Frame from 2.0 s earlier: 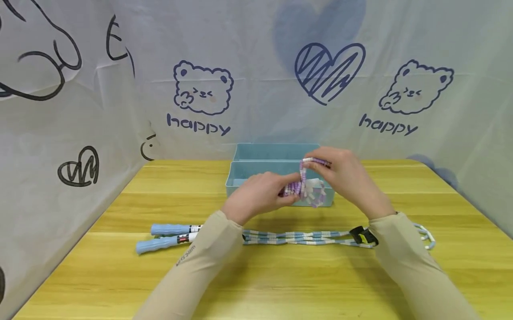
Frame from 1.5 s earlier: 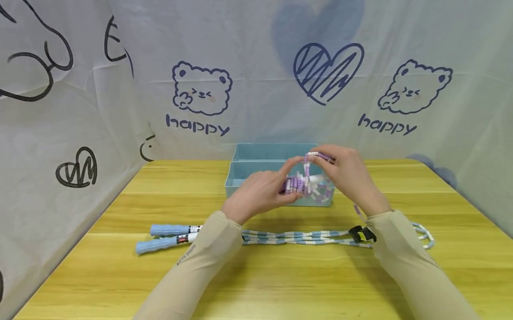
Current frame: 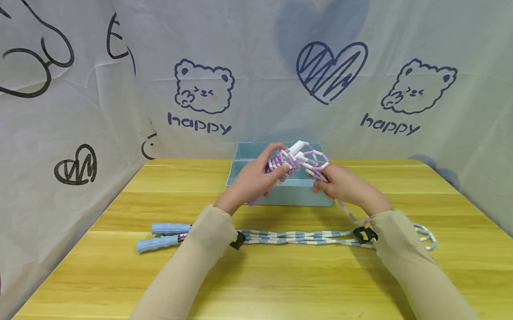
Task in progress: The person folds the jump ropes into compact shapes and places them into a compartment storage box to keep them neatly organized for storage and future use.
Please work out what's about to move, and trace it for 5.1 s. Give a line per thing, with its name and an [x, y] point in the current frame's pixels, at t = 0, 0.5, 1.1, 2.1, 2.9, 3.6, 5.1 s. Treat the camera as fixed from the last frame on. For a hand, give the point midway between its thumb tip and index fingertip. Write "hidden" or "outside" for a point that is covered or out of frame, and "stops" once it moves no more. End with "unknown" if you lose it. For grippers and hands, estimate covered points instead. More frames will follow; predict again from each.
purple and white beaded jump rope: [284, 162] [284, 165] [283, 175] [282, 184] [293, 202] [290, 194] [273, 160]
left hand: [285, 159] [281, 164] [286, 178] [283, 184] [292, 197] [292, 191] [272, 153]
right hand: [307, 180] [301, 188] [300, 167] [296, 172] [302, 178] [303, 178] [301, 154]

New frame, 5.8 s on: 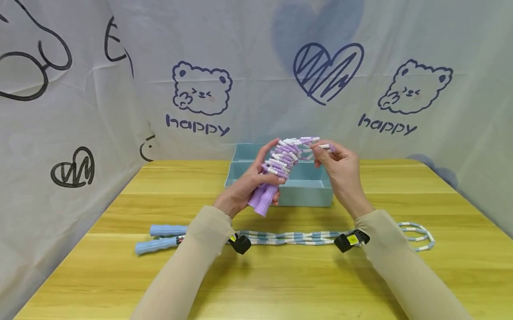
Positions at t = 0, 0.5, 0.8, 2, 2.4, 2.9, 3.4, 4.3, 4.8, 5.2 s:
purple and white beaded jump rope: [277, 166] [280, 172] [281, 175] [282, 174] [283, 176] [283, 180] [284, 179] [287, 179] [285, 174] [291, 176]
left hand: [277, 159] [278, 163] [282, 172] [284, 172] [285, 174] [285, 177] [285, 178] [287, 178] [287, 173] [294, 171]
right hand: [307, 149] [295, 164] [300, 162] [316, 152] [316, 153] [312, 161] [308, 159] [309, 164] [298, 159] [290, 159]

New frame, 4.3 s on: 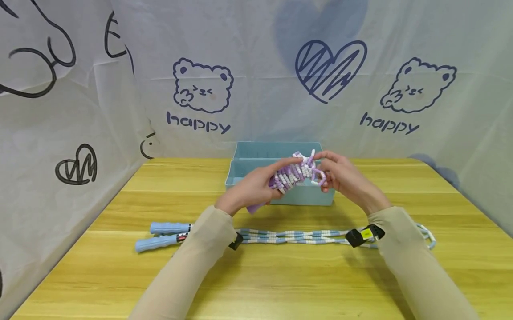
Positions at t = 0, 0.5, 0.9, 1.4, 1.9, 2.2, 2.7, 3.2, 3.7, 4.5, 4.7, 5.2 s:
purple and white beaded jump rope: [288, 178] [286, 174] [291, 176] [299, 173] [316, 164] [308, 167] [305, 168] [306, 169] [316, 169] [324, 169] stops
left hand: [288, 176] [288, 172] [295, 170] [300, 166] [306, 187] [303, 197] [300, 195] [309, 195] [299, 193] [242, 158] stops
right hand: [310, 163] [299, 158] [291, 158] [293, 152] [311, 140] [301, 145] [294, 150] [295, 151] [304, 149] stops

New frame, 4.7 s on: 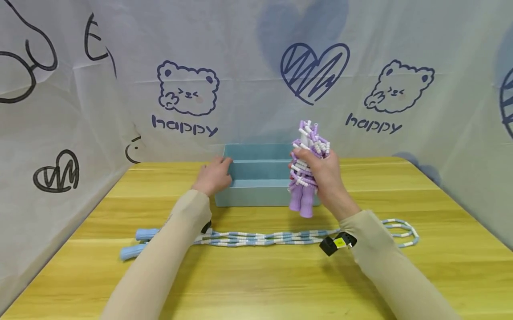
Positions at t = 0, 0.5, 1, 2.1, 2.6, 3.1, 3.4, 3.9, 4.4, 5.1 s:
purple and white beaded jump rope: [305, 168] [302, 167] [286, 139] [250, 138] [245, 147] [251, 155] [246, 160] [251, 154] stops
right hand: [293, 150] [292, 150] [283, 139] [254, 146] [256, 151] [257, 153] [252, 159] [243, 155] [243, 175] [242, 191]

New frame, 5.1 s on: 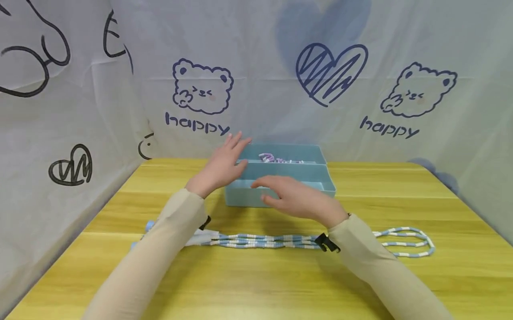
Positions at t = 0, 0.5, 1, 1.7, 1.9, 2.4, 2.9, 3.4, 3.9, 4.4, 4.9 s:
blue and white beaded jump rope: [282, 242] [282, 242] [282, 242] [264, 239] [269, 232] [284, 215] [282, 166] [289, 159] [283, 152] [290, 137] [298, 132]
left hand: [249, 150] [230, 184] [210, 232] [212, 218] [223, 205] [247, 184] [259, 182] [256, 182] [234, 180] [235, 160] [247, 157]
right hand: [254, 192] [256, 212] [260, 230] [269, 232] [272, 226] [267, 204] [282, 169] [310, 158] [320, 154] [315, 161] [302, 153]

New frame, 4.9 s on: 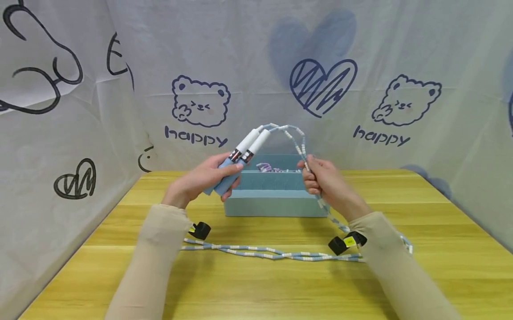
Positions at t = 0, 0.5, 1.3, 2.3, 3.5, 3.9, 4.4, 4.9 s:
blue and white beaded jump rope: [293, 142] [283, 184] [278, 186] [278, 199] [272, 179] [277, 177] [275, 183] [274, 190]
left hand: [244, 166] [271, 186] [267, 191] [262, 207] [263, 187] [267, 186] [266, 192] [271, 207]
right hand: [298, 162] [272, 185] [281, 181] [289, 182] [278, 201] [265, 215] [271, 209] [276, 201]

